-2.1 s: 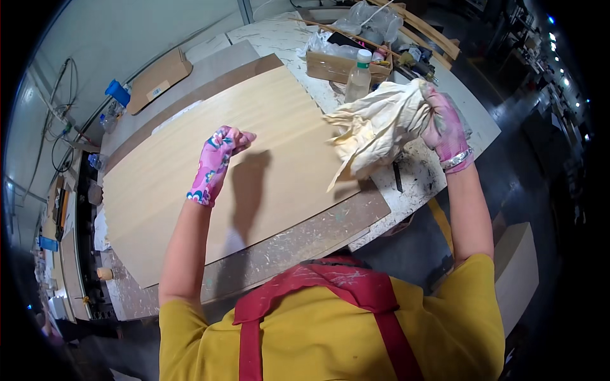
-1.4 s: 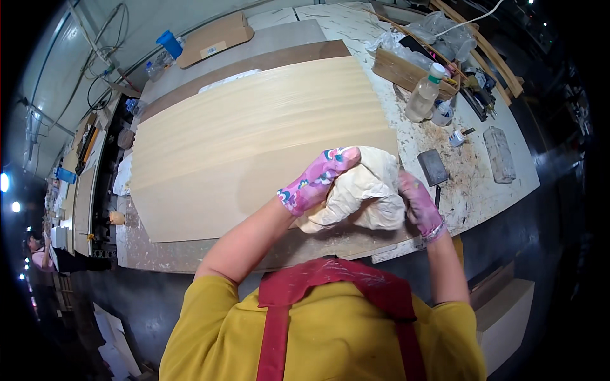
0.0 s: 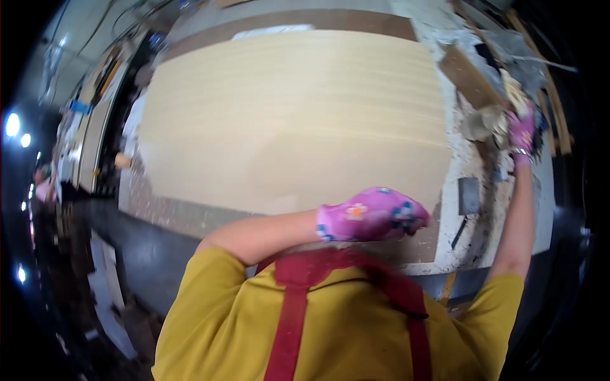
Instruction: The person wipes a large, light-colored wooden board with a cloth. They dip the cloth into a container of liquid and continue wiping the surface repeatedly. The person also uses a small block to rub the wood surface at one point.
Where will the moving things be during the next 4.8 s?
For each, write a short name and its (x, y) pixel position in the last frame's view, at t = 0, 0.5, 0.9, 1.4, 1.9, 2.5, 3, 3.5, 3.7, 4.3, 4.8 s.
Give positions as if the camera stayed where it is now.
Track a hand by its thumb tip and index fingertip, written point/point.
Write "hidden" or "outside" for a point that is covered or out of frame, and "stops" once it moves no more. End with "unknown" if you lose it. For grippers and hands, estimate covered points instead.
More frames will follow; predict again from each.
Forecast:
cream wiping cloth: (514, 92) (544, 153) (454, 197) (426, 231) (411, 235) (403, 236) (403, 232) (409, 233) (415, 236) (473, 228) (454, 228)
clear plastic bottle with white cap: (484, 124) (488, 183) (418, 199) (391, 197) (363, 188) (370, 185) (370, 161) (383, 177) (383, 189) (473, 175) (478, 97)
left hand: (404, 228)/(421, 218) (447, 242)/(459, 160) (386, 248)/(398, 198) (372, 219)/(397, 193) (356, 200)/(404, 183) (379, 193)/(421, 189) (381, 172)/(424, 170) (397, 186)/(437, 187) (400, 195)/(438, 197) (468, 172)/(505, 164) (478, 117)/(475, 87)
right hand: (511, 110)/(522, 97) (533, 175)/(550, 163) (454, 223)/(472, 200) (434, 237)/(449, 214) (438, 219)/(428, 205) (439, 219)/(424, 200) (438, 222)/(425, 201) (448, 224)/(435, 202) (452, 224)/(440, 202) (512, 235)/(505, 205) (476, 236)/(468, 220)

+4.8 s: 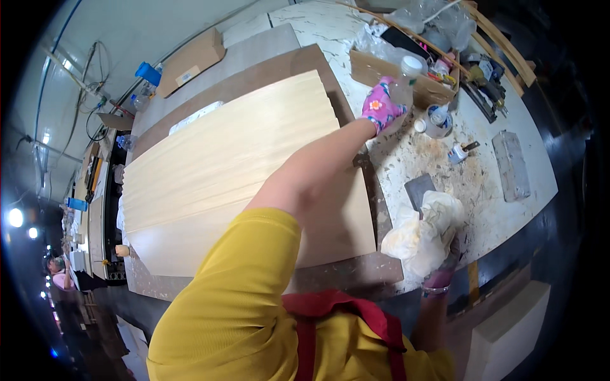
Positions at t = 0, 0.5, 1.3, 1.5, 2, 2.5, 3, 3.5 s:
cream wiping cloth: (426, 233) (430, 224) (185, 209) (255, 181) (309, 163) (313, 153) (260, 148) (323, 123)
clear plastic bottle with white cap: (402, 88) (383, 98) stops
left hand: (406, 109)/(392, 80) (404, 133)/(371, 96) (227, 262)/(231, 246) (223, 259)/(226, 242) (221, 257)/(225, 240) (222, 257)/(225, 242) stops
right hand: (453, 232)/(440, 219) (452, 237)/(439, 221) (210, 219)/(202, 189) (270, 188)/(264, 165) (326, 169)/(319, 154) (324, 161)/(316, 149) (284, 149)/(279, 140) (344, 127)/(339, 109)

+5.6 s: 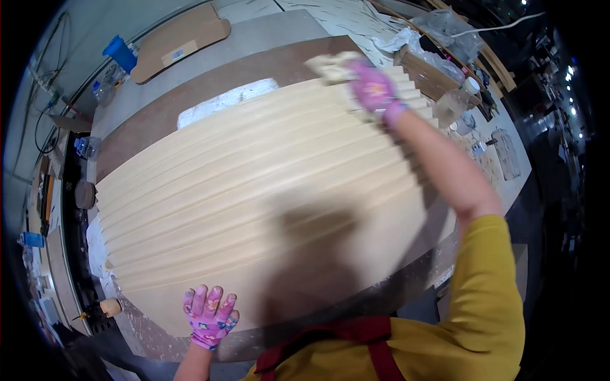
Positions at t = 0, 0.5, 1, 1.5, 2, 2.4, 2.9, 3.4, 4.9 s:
cream wiping cloth: (336, 70) (384, 72) (123, 165) (111, 174) (314, 77) (219, 127) (152, 168) (204, 164) (263, 131)
left hand: (231, 310)/(229, 299) (221, 309)/(219, 296) (219, 307)/(223, 296) (225, 316)/(226, 297) (221, 311)/(221, 297) (224, 310)/(224, 296) (220, 309)/(220, 296) (221, 310)/(221, 296) (214, 306)/(215, 297)
right hand: (335, 75)/(331, 75) (376, 69)/(369, 60) (129, 161)/(131, 153) (119, 168)/(114, 160) (332, 81)/(329, 63) (231, 134)/(223, 118) (173, 157)/(171, 151) (224, 168)/(215, 154) (276, 140)/(271, 124)

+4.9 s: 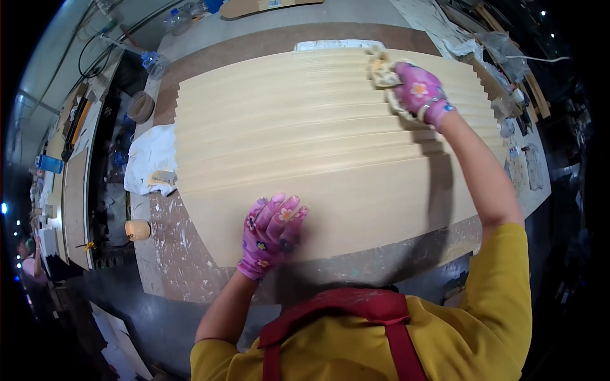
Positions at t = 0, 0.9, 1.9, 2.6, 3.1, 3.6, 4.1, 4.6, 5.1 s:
cream wiping cloth: (385, 76) (308, 78) (367, 75) (452, 82) (426, 86) (405, 77) (470, 89) (464, 88) (454, 103)
left hand: (293, 227)/(303, 213) (294, 226)/(305, 210) (284, 226)/(294, 209) (287, 226)/(293, 207) (282, 230)/(285, 213) (282, 231)/(284, 212) (281, 230)/(286, 213) (277, 231)/(280, 214) (282, 231)/(286, 214)
right hand: (395, 86)/(393, 73) (329, 90)/(324, 80) (375, 87)/(372, 78) (453, 88)/(452, 80) (441, 91)/(438, 77) (425, 90)/(422, 74) (473, 91)/(473, 87) (465, 93)/(465, 84) (457, 106)/(454, 91)

